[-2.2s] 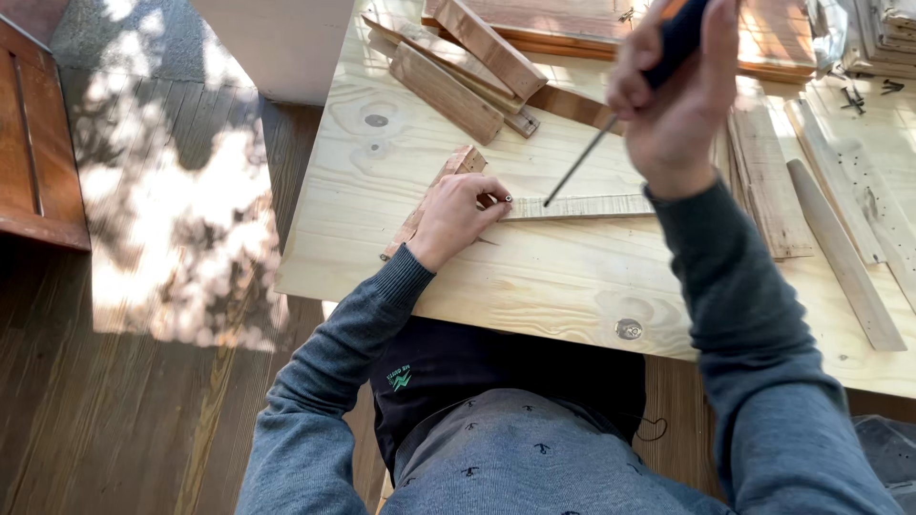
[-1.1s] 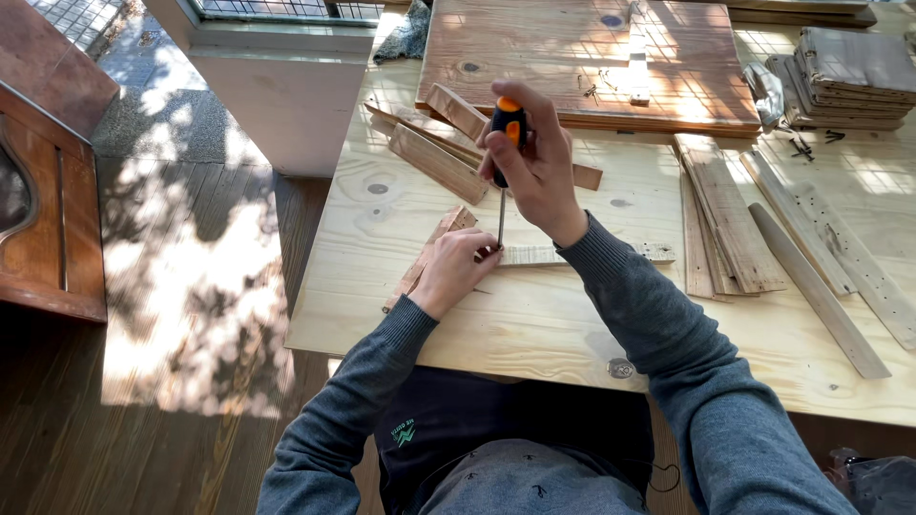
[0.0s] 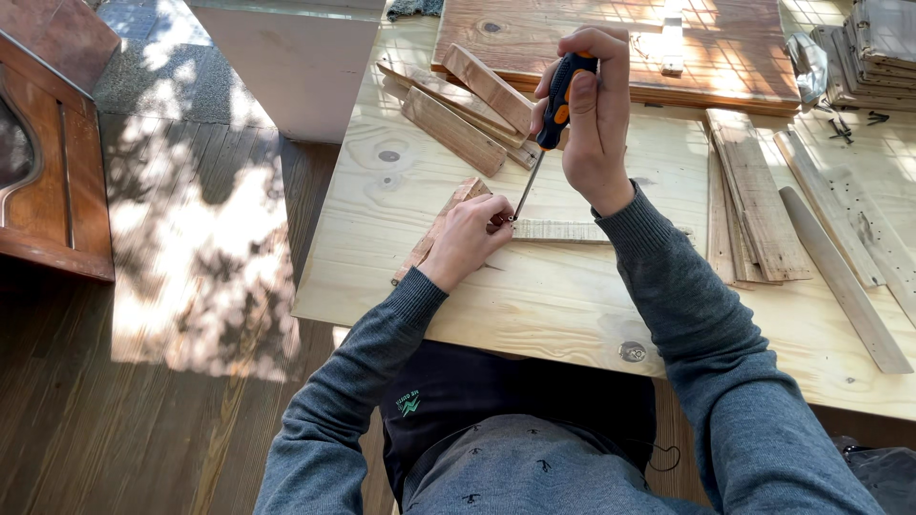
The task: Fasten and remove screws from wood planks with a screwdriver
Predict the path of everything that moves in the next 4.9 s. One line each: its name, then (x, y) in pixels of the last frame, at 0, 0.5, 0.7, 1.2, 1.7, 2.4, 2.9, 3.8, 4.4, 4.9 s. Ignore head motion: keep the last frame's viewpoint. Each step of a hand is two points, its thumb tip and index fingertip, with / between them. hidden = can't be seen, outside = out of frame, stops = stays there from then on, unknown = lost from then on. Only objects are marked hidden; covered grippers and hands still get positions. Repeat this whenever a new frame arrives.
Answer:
black and orange screwdriver: (547, 142) (544, 141) (542, 141) (549, 142) (561, 139) (547, 150) (547, 161) (537, 171) (529, 177) (535, 169)
left hand: (506, 227)/(507, 222) (508, 225)/(505, 223) (506, 225)/(505, 223) (511, 220)/(511, 215) (521, 228)/(519, 228) (519, 230)/(514, 229) (517, 230)/(519, 231) (519, 246)/(513, 235) stops
right hand: (580, 71)/(562, 53) (579, 75)/(561, 50) (573, 76)/(558, 52) (584, 78)/(573, 51) (608, 70)/(604, 30) (581, 87)/(563, 59) (564, 112)/(554, 76) (567, 130)/(552, 103) (533, 155)/(541, 124) (510, 139)/(534, 101)

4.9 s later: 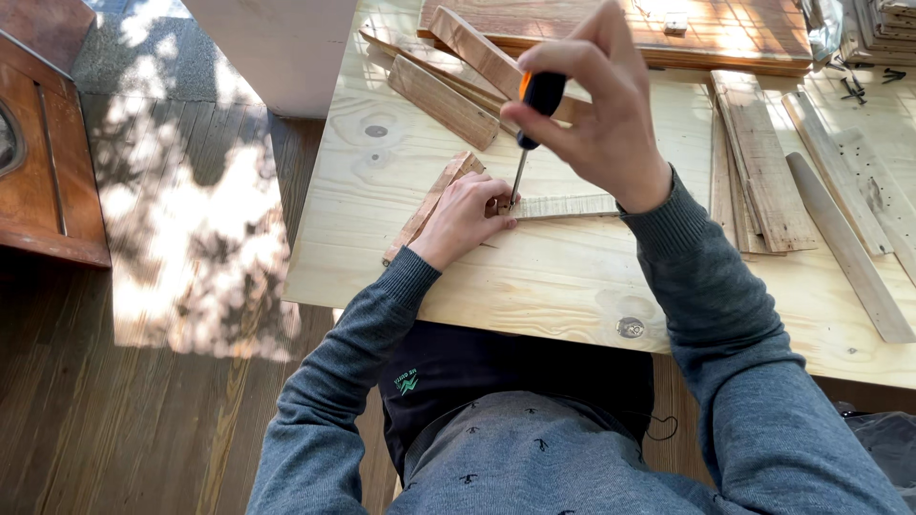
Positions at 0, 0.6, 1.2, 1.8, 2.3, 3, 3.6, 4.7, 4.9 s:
black and orange screwdriver: (528, 137) (571, 105) (770, 146) (627, 231) (611, 232) (608, 214) (605, 222) (663, 155) (632, 160)
long thin wooden slat: (593, 205) (584, 188) (521, 143) (499, 149) (454, 167) (444, 159) (446, 171) (533, 201) (588, 200)
small dark screw: (512, 205) (503, 178) (547, 120) (538, 141) (505, 152) (494, 135) (482, 149) hidden hidden
left hand: (514, 224)/(510, 206) (508, 197)/(508, 165) (550, 131)/(525, 73) (509, 168)/(525, 112) (478, 160)/(489, 127) (469, 148)/(476, 113) (470, 160)/(473, 129) (532, 112)/(534, 44) (595, 126)/(575, 47)
right hand: (500, 105)/(525, 61) (596, 72)/(636, 14) (853, 164)/(844, 140) (669, 238)/(634, 269) (623, 266)/(637, 235) (638, 239)/(610, 235) (626, 246)/(619, 217) (615, 224)/(639, 208) (566, 242)/(599, 211)

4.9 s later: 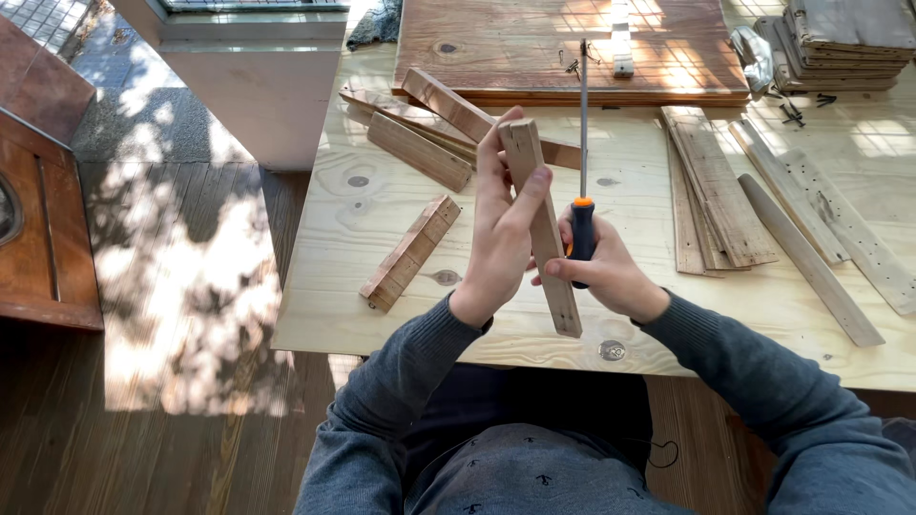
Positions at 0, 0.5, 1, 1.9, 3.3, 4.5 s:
black and orange screwdriver: (582, 195) (587, 183) (599, 179) (571, 203) (592, 185) (619, 209)
long thin wooden slat: (544, 233) (553, 222) (560, 215) (531, 216) (557, 217) (444, 211)
short thick wooden block: (411, 253) (435, 221) (446, 217) (421, 236) (486, 227) (422, 164)
left hand: (537, 170)/(514, 104) (442, 220)/(421, 193) (451, 236)/(433, 209) (417, 269)/(400, 230) (504, 186)/(476, 161) (479, 191)/(450, 149)
right hand: (531, 273)/(560, 242) (566, 246)/(574, 226) (559, 239)/(585, 212) (549, 246)/(569, 223) (556, 230)/(575, 219) (619, 223)/(629, 199)

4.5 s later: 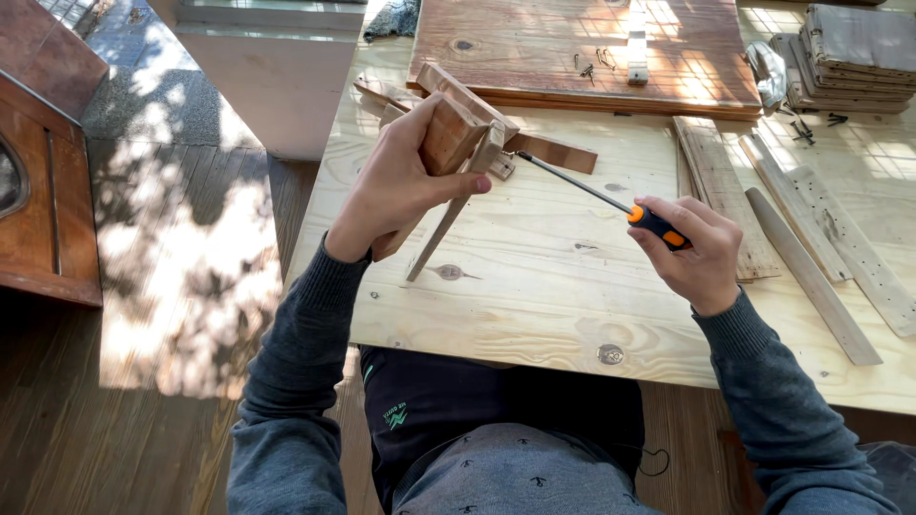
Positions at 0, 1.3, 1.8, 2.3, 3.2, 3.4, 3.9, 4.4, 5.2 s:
black and orange screwdriver: (630, 212) (586, 234) (589, 241) (587, 244) (578, 250) (588, 241) (600, 233) (593, 246) (593, 235)
long thin wooden slat: (458, 200) (461, 177) (468, 175) (485, 163) (491, 98) (484, 94) (458, 109) (451, 115) (458, 113)
short thick wooden block: (441, 150) (438, 159) (454, 150) (472, 141) (423, 213) (424, 217) (424, 225) stops
small dark screw: (512, 153) (491, 175) (506, 173) (504, 172) (462, 201) (467, 193) (460, 207) (455, 220) (462, 225)
left hand: (495, 182)/(468, 139) (475, 201)/(435, 172) (491, 199)/(456, 112) (497, 182)/(463, 123) (464, 174)/(463, 172) (459, 171)/(461, 133) (446, 158)/(462, 183) (440, 172)/(454, 193) (450, 181)/(455, 199)
right hand: (629, 226)/(641, 202) (591, 251)/(594, 235) (603, 248)/(585, 258) (597, 253)/(582, 256) (589, 261)/(592, 248) (600, 252)/(604, 238) (608, 241)/(620, 228) (607, 256)/(608, 230) (618, 259)/(623, 228)

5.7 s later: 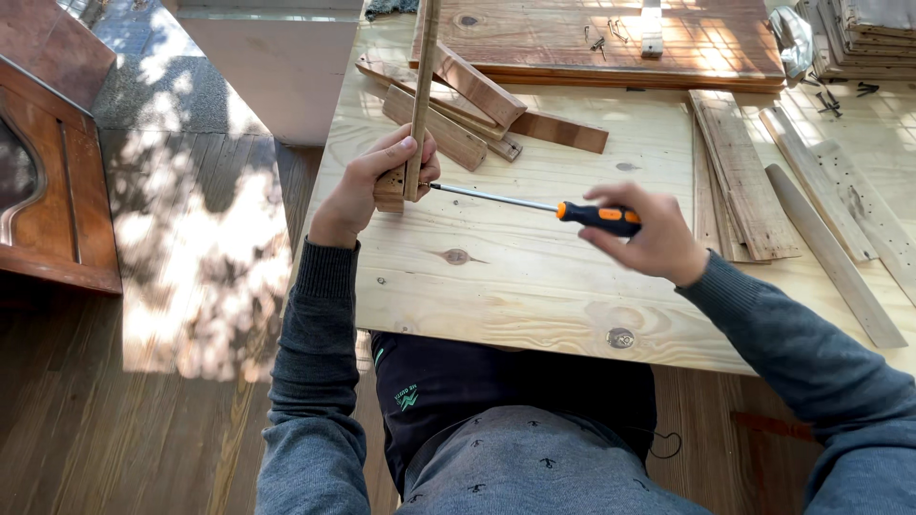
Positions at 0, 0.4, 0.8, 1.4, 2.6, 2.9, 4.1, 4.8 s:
black and orange screwdriver: (555, 209) (556, 223) (565, 227) (562, 246) (555, 243) (546, 254) (551, 235) (585, 211)
long thin wooden slat: (422, 86) (423, 87) (438, 95) (440, 100) (424, 101) (423, 99) (420, 93) (455, 83)
short thick wooden block: (391, 189) (394, 186) (404, 203) (398, 211) (389, 221) (383, 221) (389, 204) (423, 188)
small dark screw: (426, 185) (429, 190) (435, 204) (431, 213) (425, 223) (417, 227) (423, 210) (455, 196)
left hand: (415, 138)/(425, 159) (418, 141)/(427, 165) (430, 159)/(440, 178) (429, 170)/(430, 191) (414, 176)/(423, 194) (409, 165)/(418, 201) (412, 147)/(422, 186) (447, 129)/(455, 167)
right hand: (582, 230)/(585, 191) (593, 235)/(576, 227) (596, 230)/(579, 231) (592, 262)/(580, 239) (585, 257)/(577, 231) (582, 255)/(563, 254) (580, 253)/(578, 227) (609, 218)/(615, 201)

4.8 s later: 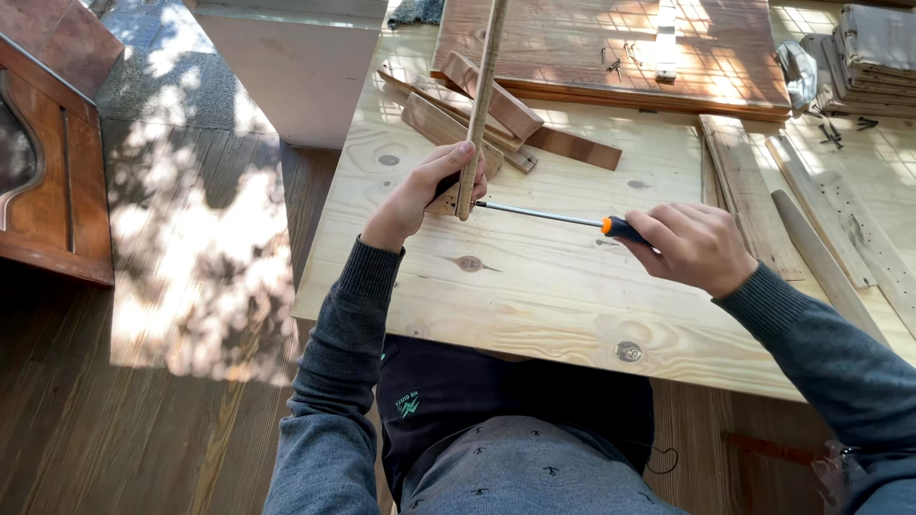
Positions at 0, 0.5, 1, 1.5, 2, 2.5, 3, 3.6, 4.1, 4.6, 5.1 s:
black and orange screwdriver: (601, 225) (598, 226) (587, 247) (593, 227) (575, 225) (582, 214) (585, 214) (586, 219) (583, 222) stops
long thin wooden slat: (484, 93) (485, 99) (482, 99) (477, 89) (456, 76) (460, 88) (457, 91) (457, 93) (468, 97) stops
short thick wooden block: (445, 193) (444, 204) (437, 204) (437, 193) (423, 173) (425, 182) (425, 184) (428, 183) (431, 189) stops
small dark screw: (477, 203) (476, 211) (469, 212) (470, 201) (464, 196) (459, 191) (459, 192) (461, 191) (463, 197) stops
left hand: (473, 137)/(477, 175) (473, 152)/(473, 185) (468, 151)/(470, 187) (465, 137)/(470, 176) (447, 118)/(458, 158) (450, 128)/(461, 166) (449, 128)/(461, 166) (451, 130)/(463, 165) (461, 135)/(467, 173) stops
right hand: (624, 233)/(632, 216) (619, 245)/(621, 218) (607, 269)/(604, 252) (617, 235)/(607, 253) (605, 240)/(588, 212) (613, 231)/(597, 201) (614, 228)/(603, 203) (617, 235)/(613, 213) (616, 228)/(599, 222) (614, 237)/(625, 206) (611, 261)/(633, 259)

